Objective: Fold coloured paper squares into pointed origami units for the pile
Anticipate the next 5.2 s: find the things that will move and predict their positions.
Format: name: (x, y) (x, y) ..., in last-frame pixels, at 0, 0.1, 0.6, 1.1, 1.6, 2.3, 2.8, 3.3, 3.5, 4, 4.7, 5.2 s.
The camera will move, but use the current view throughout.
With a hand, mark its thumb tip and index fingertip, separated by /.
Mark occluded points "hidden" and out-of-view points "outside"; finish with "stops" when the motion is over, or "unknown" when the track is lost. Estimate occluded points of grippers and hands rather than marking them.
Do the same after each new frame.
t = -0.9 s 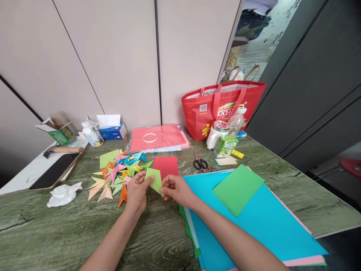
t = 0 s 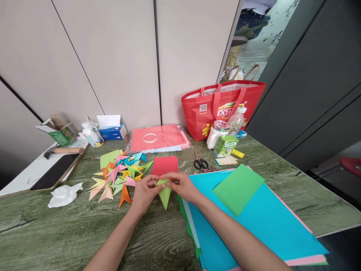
light green origami paper unit: (164, 193) (164, 193) (162, 189) (165, 185) (163, 185) (162, 175) (163, 171) (163, 171) (163, 170) (162, 173) (160, 175) (165, 177)
left hand: (167, 186)/(161, 180) (167, 186)/(161, 179) (163, 182)/(157, 174) (163, 181)/(161, 178) (161, 180)/(162, 178) (160, 180)/(163, 181) (163, 179)/(159, 178) (163, 179)/(160, 178) (165, 180)/(158, 175) (165, 180)/(162, 179) (164, 180)/(163, 179) (170, 186)/(164, 183)
right hand: (167, 184)/(159, 178) (167, 184)/(159, 177) (164, 185)/(164, 174) (168, 180)/(166, 175) (166, 180)/(164, 176) (165, 179)/(165, 178) (167, 179)/(169, 174) (167, 177)/(168, 175) (167, 178)/(169, 176) (166, 180)/(170, 177) (168, 182)/(168, 172) (165, 182)/(166, 183)

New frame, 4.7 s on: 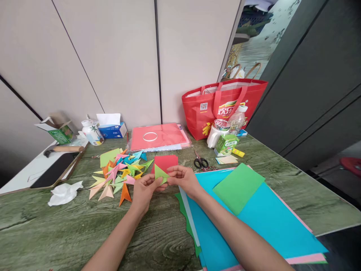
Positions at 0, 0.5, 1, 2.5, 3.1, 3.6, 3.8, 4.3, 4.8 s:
light green origami paper unit: (160, 174) (165, 176) (160, 175) (161, 186) (163, 180) (164, 184) (165, 180) (159, 180) (159, 176)
left hand: (164, 178)/(163, 178) (170, 184)/(164, 182) (165, 178)/(162, 177) (164, 182)/(162, 181) (165, 180)/(162, 184) (167, 182)/(165, 185) (168, 182)/(167, 183) (164, 178)/(162, 180) (164, 179)/(162, 177)
right hand: (168, 180)/(168, 171) (165, 181)/(166, 182) (166, 179)/(166, 177) (166, 181)/(171, 187) (165, 176)/(164, 185) (164, 179)/(169, 185) (165, 177)/(171, 183) (163, 179)/(169, 186) (165, 179)/(169, 177)

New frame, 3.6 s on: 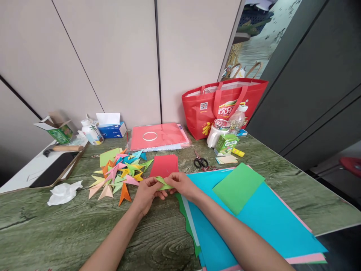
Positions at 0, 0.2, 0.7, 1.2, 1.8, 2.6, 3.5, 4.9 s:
light green origami paper unit: (164, 184) (165, 180) (158, 180) (158, 176) (165, 174) (167, 175) (167, 174) (166, 180)
left hand: (167, 182)/(165, 185) (168, 182)/(167, 183) (163, 178)/(162, 180) (164, 178)/(162, 177) (169, 181)/(164, 179) (164, 178)/(165, 186) stops
right hand: (163, 179)/(168, 185) (165, 177)/(171, 183) (163, 179)/(169, 186) (165, 179)/(169, 177) (168, 177)/(169, 176) (169, 175)/(172, 167) (169, 176)/(171, 166) (167, 177)/(166, 171)

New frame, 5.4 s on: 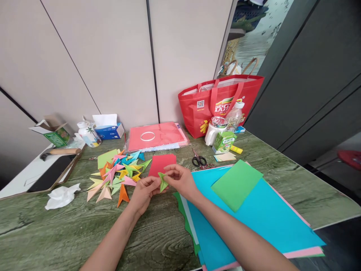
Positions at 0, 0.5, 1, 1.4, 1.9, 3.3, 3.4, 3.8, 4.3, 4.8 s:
light green origami paper unit: (163, 182) (163, 177) (165, 177) (166, 175) (162, 176) (167, 178) (168, 178) (167, 177) (167, 176) (165, 175)
left hand: (162, 181)/(162, 184) (162, 181)/(162, 178) (163, 181)/(162, 180) (161, 180)/(158, 177) (159, 179)/(154, 172) (161, 179)/(160, 179) stops
right hand: (164, 178)/(164, 171) (167, 174)/(165, 173) (165, 180)/(160, 175) (163, 179)/(163, 175) (162, 179)/(162, 176) (161, 180)/(163, 180) (161, 181)/(163, 180) (160, 182)/(161, 181) (162, 179)/(163, 178) (164, 178)/(166, 173)

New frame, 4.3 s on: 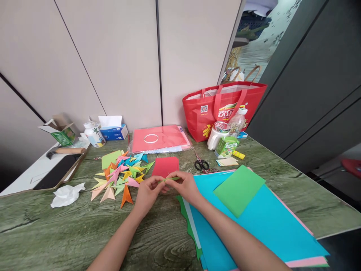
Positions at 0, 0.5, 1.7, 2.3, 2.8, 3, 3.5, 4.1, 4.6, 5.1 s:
light green origami paper unit: (171, 178) (169, 177) (169, 180) (170, 180) (167, 179) (167, 177) (163, 178) (162, 180) (163, 184) (158, 181)
black-handled scissors: (200, 163) (200, 163) (200, 163) (200, 163) (200, 163) (198, 161) (199, 164) (178, 173) (178, 173) (170, 186)
left hand: (167, 183)/(166, 182) (166, 181)/(167, 181) (162, 184)/(167, 180) (166, 184)/(168, 181) (166, 180)/(167, 180) (164, 179)/(167, 180) (161, 179)/(164, 173) (164, 181)/(163, 177) (164, 179)/(163, 181) (159, 176)/(158, 176)
right hand: (166, 181)/(167, 179) (168, 180)/(170, 174) (169, 182)/(167, 183) (169, 181)/(168, 182) (187, 164)/(185, 163) (199, 164)/(199, 161) (202, 167)/(204, 164) (167, 183)/(170, 168) (169, 180)/(168, 168) (162, 197)/(162, 179)

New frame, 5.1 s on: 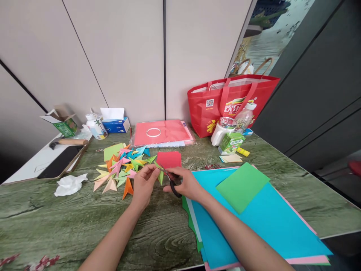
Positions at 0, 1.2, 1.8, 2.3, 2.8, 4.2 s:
light green origami paper unit: (160, 175) (162, 177) (143, 166) (128, 164) hidden hidden
black-handled scissors: (172, 181) (173, 179) (198, 157) (202, 155) (202, 156) (207, 159)
left hand: (161, 170)/(160, 170) (163, 171)/(162, 173) (144, 162)/(144, 165) (140, 159)/(127, 153) (141, 162)/(141, 155) (158, 176)/(161, 165)
right hand: (164, 191)/(164, 173) (167, 182)/(170, 183) (201, 162)/(200, 154) (209, 159)/(208, 153) (209, 159)/(207, 158) (173, 178)/(173, 171)

